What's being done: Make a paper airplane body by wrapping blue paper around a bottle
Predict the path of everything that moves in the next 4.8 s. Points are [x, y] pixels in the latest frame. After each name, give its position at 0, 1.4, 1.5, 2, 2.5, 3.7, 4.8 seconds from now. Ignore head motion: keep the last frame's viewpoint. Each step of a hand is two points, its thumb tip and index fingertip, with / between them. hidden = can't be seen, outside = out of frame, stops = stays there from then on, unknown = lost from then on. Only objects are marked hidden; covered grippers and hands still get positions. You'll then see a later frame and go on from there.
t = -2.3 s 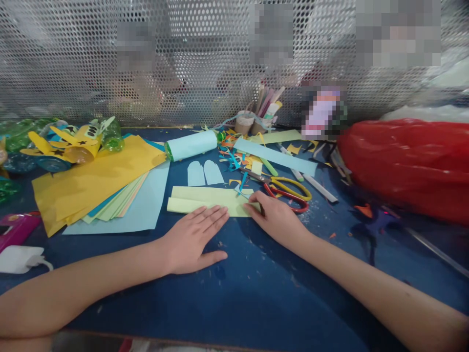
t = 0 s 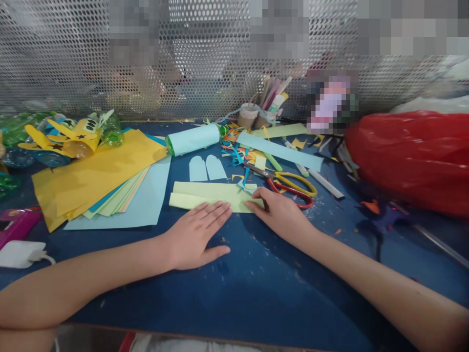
blue paper scrap: [244, 182] [244, 182] [244, 182] [244, 182] [244, 182] [244, 182] [234, 168]
right hand: [248, 201]/[255, 203] [250, 215]/[256, 224] [253, 213]/[261, 225] [258, 213]/[270, 223] [266, 211]/[273, 223] [253, 212]/[247, 211] [240, 174]/[238, 179]

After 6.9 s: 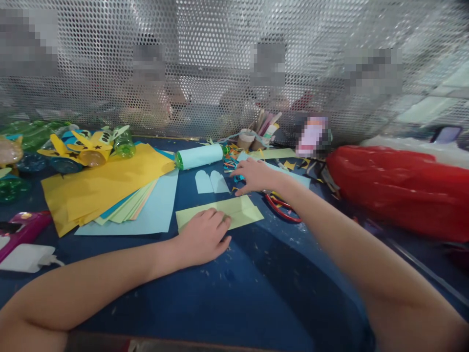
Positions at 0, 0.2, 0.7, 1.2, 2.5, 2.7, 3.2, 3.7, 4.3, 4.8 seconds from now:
light green paper sheet: [220, 213] [220, 213] [220, 213] [220, 214] [222, 214] [223, 213] [242, 168] [228, 175] [223, 172] [211, 164]
red and yellow scissors: [278, 204] [278, 204] [278, 204] [278, 204] [278, 204] [278, 204] [278, 204] [278, 204] [284, 201] [293, 191]
left hand: [230, 236]/[230, 220] [230, 236]/[230, 220] [230, 237]/[230, 220] [230, 238]/[230, 221] [222, 231]/[232, 215] [224, 226]/[235, 215] [191, 138]/[206, 152] [217, 171]/[220, 174] [211, 169]/[213, 174] [198, 162]/[203, 160]
right hand: [236, 193]/[231, 176] [238, 188]/[233, 180] [241, 185]/[236, 185] [232, 170]/[232, 170] [230, 191]/[224, 189] [240, 216]/[236, 216] [264, 167]/[261, 168] [245, 184]/[252, 184] [286, 205]/[297, 203] [290, 195]/[301, 198]

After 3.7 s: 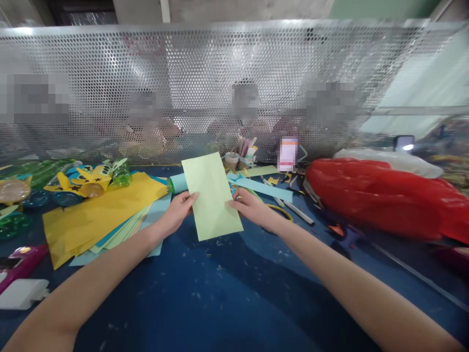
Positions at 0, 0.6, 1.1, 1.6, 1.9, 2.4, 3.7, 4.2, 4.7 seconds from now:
light green paper sheet: [212, 196] [208, 193] [198, 187] [197, 185] [184, 169] [176, 163] [183, 166] stops
red and yellow scissors: [277, 210] [267, 215] [273, 206] [289, 169] [255, 183] [240, 204] stops
left hand: [201, 193]/[205, 195] [197, 191]/[200, 195] [187, 186]/[191, 184] [190, 186]/[191, 181] [183, 178]/[185, 175] [176, 173]/[178, 169] [183, 175]/[183, 172] stops
right hand: [227, 202]/[234, 202] [270, 219]/[280, 216] [271, 210]/[282, 211] [277, 172]/[281, 182] [251, 170]/[244, 192] [230, 199]/[235, 217] [229, 203]/[233, 219] [227, 202]/[237, 219] unknown

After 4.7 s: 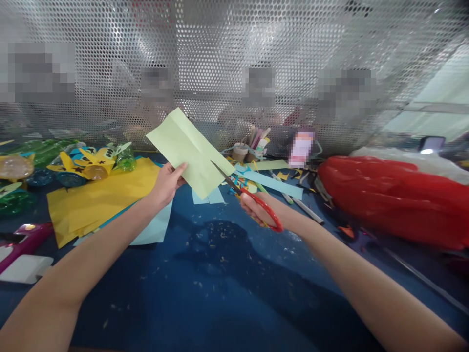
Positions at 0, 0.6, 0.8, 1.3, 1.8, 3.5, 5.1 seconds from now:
light green paper sheet: [191, 153] [193, 157] [196, 157] [201, 159] [202, 161] [207, 175] [211, 190]
left hand: [189, 162]/[190, 160] [191, 163]/[193, 162] [196, 165]/[196, 164] [200, 168]/[202, 169] [198, 168]/[201, 167] [205, 176]/[206, 171] [207, 176]/[210, 172]

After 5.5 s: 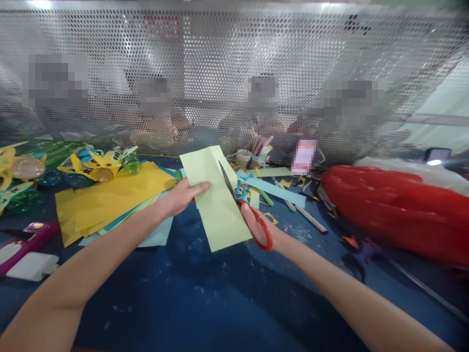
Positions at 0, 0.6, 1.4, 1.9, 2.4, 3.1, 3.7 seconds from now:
light green paper sheet: [215, 198] [216, 196] [208, 191] [207, 201] [208, 213] [209, 230] [207, 230]
red and yellow scissors: [246, 208] [245, 208] [242, 213] [245, 218] [236, 225] stops
left hand: [212, 183]/[215, 178] [212, 182]/[214, 178] [187, 154]/[194, 154] [189, 174]/[201, 160] unknown
right hand: [237, 202]/[229, 222] [237, 201]/[243, 224] [236, 206]/[240, 228] [238, 215]/[242, 241] [230, 224]/[232, 246] stops

